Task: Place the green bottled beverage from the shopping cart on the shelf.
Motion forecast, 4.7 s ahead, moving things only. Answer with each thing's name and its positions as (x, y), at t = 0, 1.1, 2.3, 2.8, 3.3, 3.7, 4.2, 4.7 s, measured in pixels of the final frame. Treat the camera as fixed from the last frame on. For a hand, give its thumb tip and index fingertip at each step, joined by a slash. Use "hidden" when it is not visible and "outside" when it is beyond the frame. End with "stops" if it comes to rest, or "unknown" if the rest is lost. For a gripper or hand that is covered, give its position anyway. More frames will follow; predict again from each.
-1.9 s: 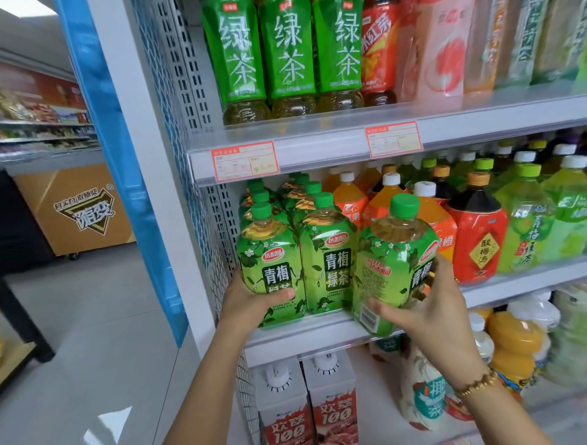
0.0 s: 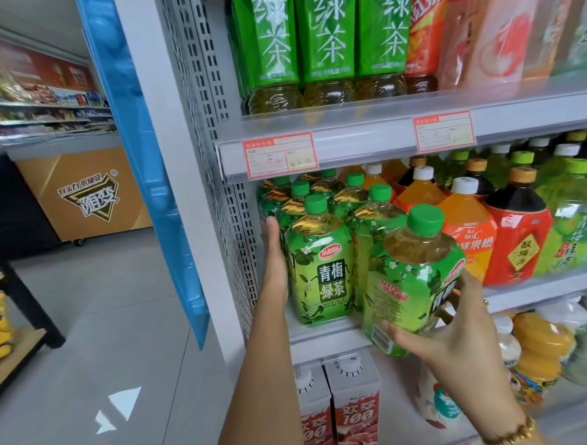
green plum tea bottle: (413, 284) (371, 278) (389, 278) (391, 278) (401, 279) (385, 283) (268, 302) (258, 300)
green plum tea bottle: (374, 239) (374, 239) (374, 239) (374, 239) (374, 239) (374, 239) (374, 239) (387, 247)
left hand: (275, 214)/(284, 228) (283, 212)/(268, 213) unknown
right hand: (380, 331)/(431, 262) (345, 323)/(400, 259) (361, 328)/(415, 254) (369, 328)/(416, 253) (370, 326)/(419, 259) (360, 344)/(394, 261) (320, 332)/(311, 265) (366, 284)/(402, 253)

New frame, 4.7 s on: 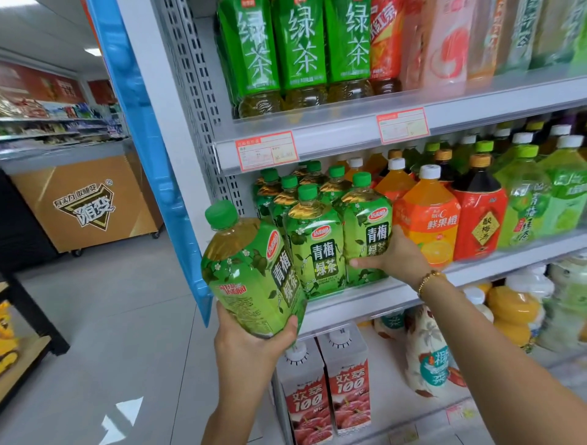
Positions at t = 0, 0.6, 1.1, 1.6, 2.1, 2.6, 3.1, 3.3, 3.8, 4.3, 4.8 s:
green plum tea bottle: (254, 273) (266, 270) (272, 273) (336, 249) (452, 218) (431, 220) (406, 223) (395, 216) (447, 195) (410, 175) (409, 224)
green plum tea bottle: (366, 229) (351, 235) (345, 236) (363, 210) (363, 210) (345, 241) (345, 242) (344, 245) (337, 247) (330, 247) (318, 248)
left hand: (298, 325)/(249, 286) (304, 321)/(267, 287) (305, 324)/(270, 287) (369, 314)/(330, 270) (418, 232)/(404, 179) (372, 231)/(368, 186) (355, 241)/(364, 190) (358, 251)/(364, 194) (344, 252)/(358, 191) (329, 272)/(334, 206) (339, 196)/(350, 191)
right hand: (349, 263)/(381, 236) (345, 266)/(342, 236) (333, 263)/(339, 232) (395, 241)/(391, 220) (421, 236)/(477, 178) (413, 221)/(458, 176) (385, 223)/(432, 173) (376, 212)/(415, 162) (431, 200)/(495, 169) (390, 175)/(454, 157) (379, 243)/(445, 217)

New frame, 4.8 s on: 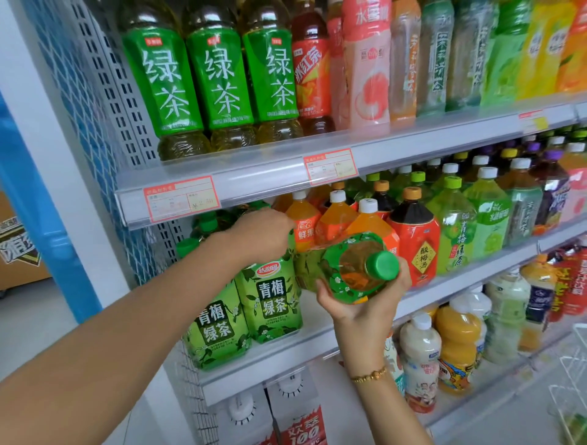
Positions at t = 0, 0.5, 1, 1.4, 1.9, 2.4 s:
green plum tea bottle: (344, 266) (319, 259) (306, 262) (294, 252) (285, 244) (279, 250)
left hand: (278, 234)/(292, 227) (290, 229)/(273, 230) (255, 299)/(223, 246) (266, 326)/(208, 271) (266, 334)/(217, 282) (256, 336)/(208, 288)
right hand: (317, 285)/(379, 255) (295, 277)/(344, 238) (288, 264)/(319, 215) (291, 267)/(307, 213) (290, 267)/(299, 251) (243, 302)/(274, 271)

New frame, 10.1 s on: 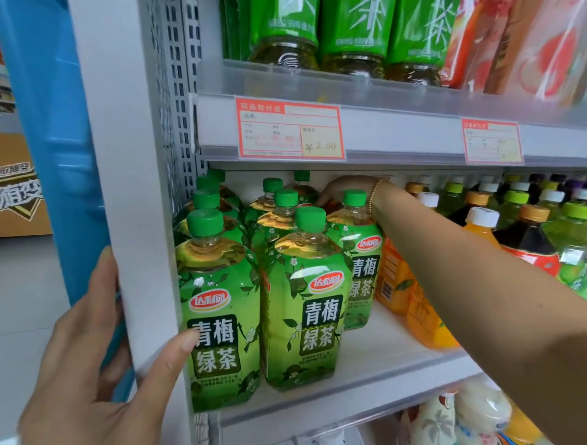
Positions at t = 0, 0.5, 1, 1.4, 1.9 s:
green plum tea bottle: (353, 261) (353, 261) (358, 273) (331, 237) (324, 230)

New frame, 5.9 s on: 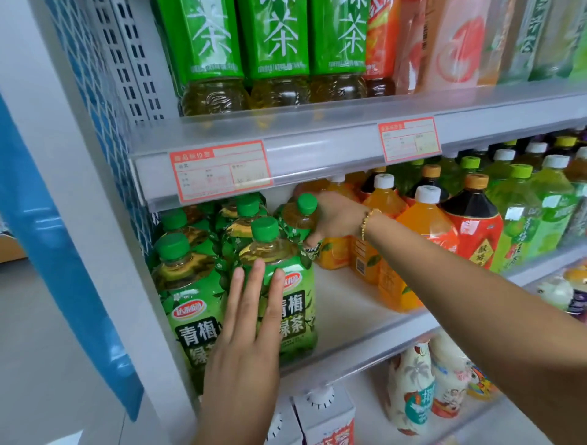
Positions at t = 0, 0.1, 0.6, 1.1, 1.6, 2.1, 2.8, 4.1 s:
green plum tea bottle: (299, 229) (304, 233) (322, 250) (311, 243) (322, 254) (322, 254) (322, 254) hidden
left hand: (272, 349)/(278, 266) (274, 345)/(279, 268) (278, 349)/(275, 269) (280, 341)/(276, 269) (310, 336)/(296, 292) (391, 352)/(377, 360) outside outside
right hand: (303, 250)/(302, 217) (310, 257)/(303, 217) (333, 243)/(308, 216) (324, 251)/(304, 205) (352, 305)/(355, 308) (411, 282)/(426, 301) outside outside

